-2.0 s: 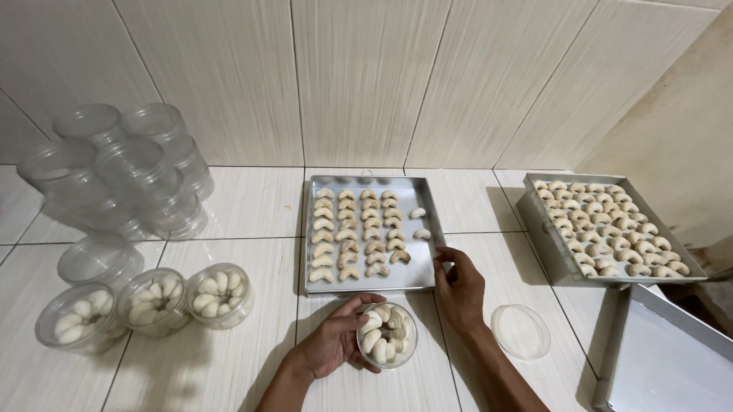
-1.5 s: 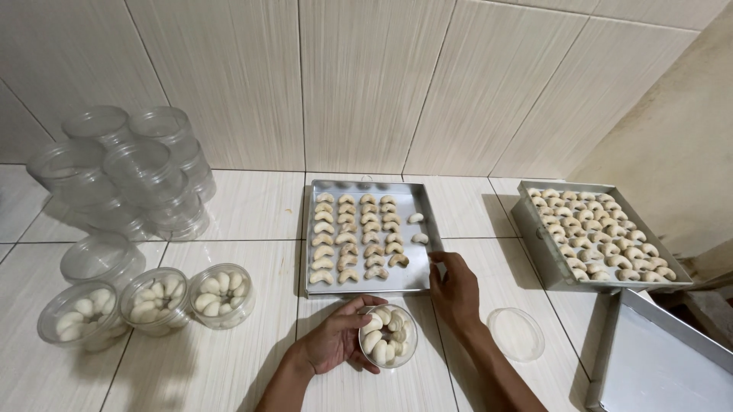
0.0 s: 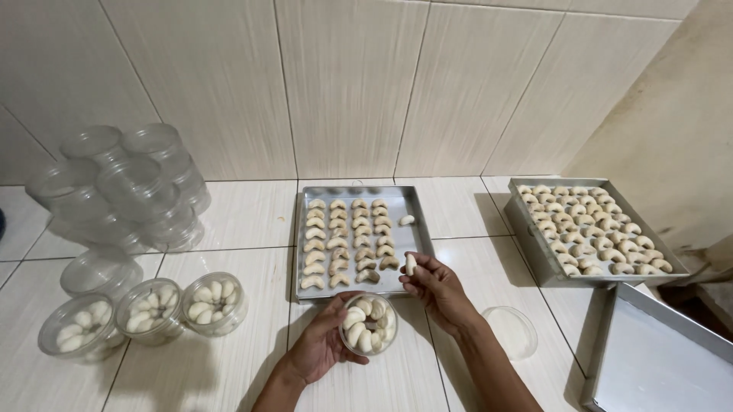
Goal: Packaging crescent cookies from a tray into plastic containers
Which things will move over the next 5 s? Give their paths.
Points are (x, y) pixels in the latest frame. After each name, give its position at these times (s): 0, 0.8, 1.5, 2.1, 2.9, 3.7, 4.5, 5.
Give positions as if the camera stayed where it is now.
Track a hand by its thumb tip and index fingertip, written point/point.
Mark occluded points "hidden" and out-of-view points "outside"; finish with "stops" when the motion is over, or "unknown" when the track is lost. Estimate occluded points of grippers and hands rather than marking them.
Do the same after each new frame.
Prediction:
clear round plastic container of cookies: (369, 325) (371, 314) (374, 312) (379, 311) (381, 312) (378, 312) (375, 309) (373, 308)
left hand: (347, 309)/(366, 296) (350, 306)/(357, 281) (360, 307)/(364, 282) (368, 309)/(370, 282) (368, 311)/(370, 283) (365, 308)/(368, 282) (360, 307)/(364, 279) (352, 303)/(360, 280)
right hand: (416, 269)/(407, 256) (409, 281)/(404, 267) (380, 312)/(375, 297) (376, 308)/(372, 294) (379, 311)/(370, 301) (380, 308)/(373, 294) (380, 314)/(371, 289) (387, 303)/(387, 288)

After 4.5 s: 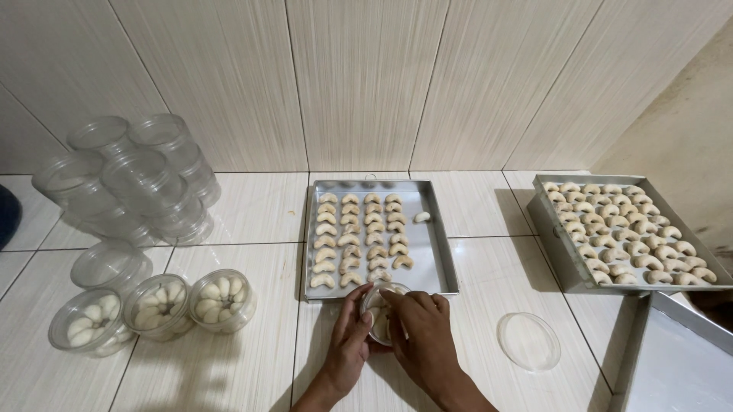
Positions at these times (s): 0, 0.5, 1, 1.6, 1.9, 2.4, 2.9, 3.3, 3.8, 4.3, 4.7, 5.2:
clear round plastic container of cookies: (386, 315) (384, 313) (381, 311) (376, 315) (373, 317) (370, 317) (371, 318) (377, 327) (377, 327) (372, 319) (374, 309) (369, 306)
pale crescent cookie: (423, 216) (423, 216) (423, 216) (423, 216) (423, 216) (423, 216) (423, 216) (423, 216) (423, 216) (424, 215) (414, 258) (405, 268)
left hand: (370, 313)/(375, 282) (361, 308)/(371, 282) (357, 311)/(363, 283) (349, 304)/(359, 285) (347, 300)/(362, 282) (345, 303)/(356, 285) (343, 305)/(359, 283) (351, 308)/(371, 290) (354, 310)/(374, 295) (345, 306)/(363, 285) (350, 308)/(353, 280) (346, 306)/(349, 281)
right hand: (391, 321)/(382, 294) (398, 309)/(399, 294) (434, 288)/(420, 264) (424, 286)/(420, 263) (426, 284)/(422, 266) (437, 290)/(428, 264) (429, 274)/(424, 251) (436, 231)/(425, 215) (418, 219)/(417, 216) (422, 226)/(422, 215) (408, 271)/(416, 252) (406, 283)/(410, 270)

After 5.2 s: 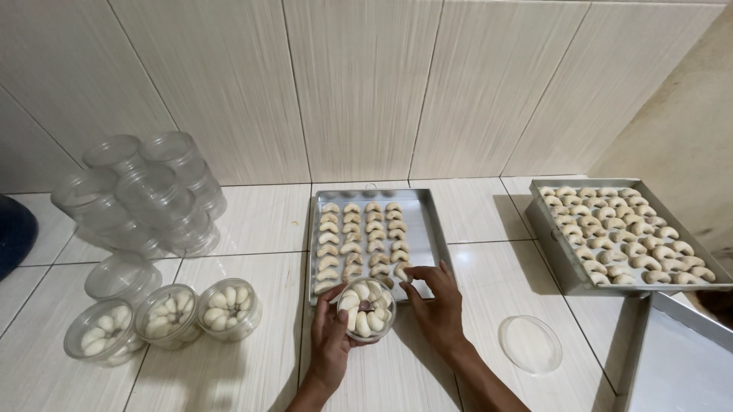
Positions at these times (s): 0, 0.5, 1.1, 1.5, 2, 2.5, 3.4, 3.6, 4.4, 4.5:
clear round plastic container of cookies: (366, 310) (367, 311) (369, 310) (374, 311) (384, 316) (385, 319) (384, 318) stops
pale crescent cookie: (401, 272) (406, 270) (405, 272) (372, 304) hidden hidden hidden hidden hidden hidden
left hand: (343, 310)/(347, 287) (345, 311)/(348, 285) (349, 310)/(349, 284) (355, 312)/(352, 285) (370, 319)/(363, 290) (373, 321)/(367, 291) (372, 321)/(366, 291) (373, 320)/(367, 291) (361, 316)/(357, 287) (358, 316)/(356, 287)
right hand: (402, 287)/(405, 274) (406, 284)/(407, 271) (406, 287)/(412, 270) (378, 313)/(378, 298) (384, 311)/(382, 296) (387, 311)/(383, 299) (390, 313)/(383, 297) (390, 312)/(384, 298) (402, 295)/(396, 280) (417, 283)/(403, 266)

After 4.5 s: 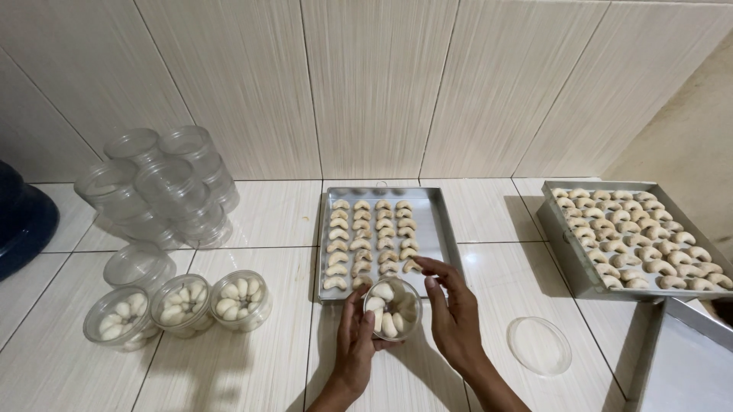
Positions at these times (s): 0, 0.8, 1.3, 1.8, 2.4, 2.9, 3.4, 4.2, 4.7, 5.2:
clear round plastic container of cookies: (392, 309) (394, 315) (398, 327) (412, 355) (405, 338) stops
left hand: (370, 311)/(367, 283) (383, 330)/(380, 286) (376, 311)/(392, 296) (392, 341)/(409, 320) (384, 324)/(403, 304) stops
right hand: (430, 280)/(416, 263) (407, 287)/(405, 260) (413, 283)/(403, 262) (434, 285)/(436, 257) (432, 283)/(428, 265) (429, 283)/(426, 265) (425, 276)/(425, 257) (425, 245)/(416, 232) (412, 243)/(405, 234) (418, 244)/(416, 236)

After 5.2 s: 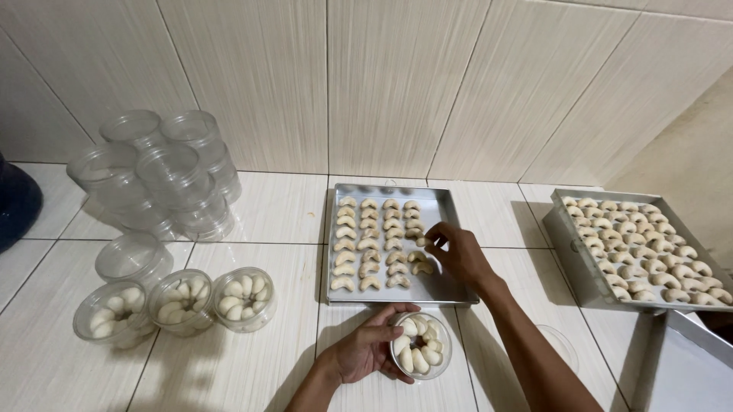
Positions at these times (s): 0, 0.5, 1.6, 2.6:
clear round plastic container of cookies: (420, 346) (409, 335) (397, 313) (411, 319)
pale crescent cookie: (423, 240) (433, 271) (444, 276) hidden
left hand: (401, 331)/(418, 309) (390, 321)/(403, 297) (373, 313)/(377, 280) (405, 328)/(392, 288)
right hand: (428, 249)/(426, 240) (438, 283)/(435, 267) (449, 283)/(445, 270) (418, 317)/(419, 304)

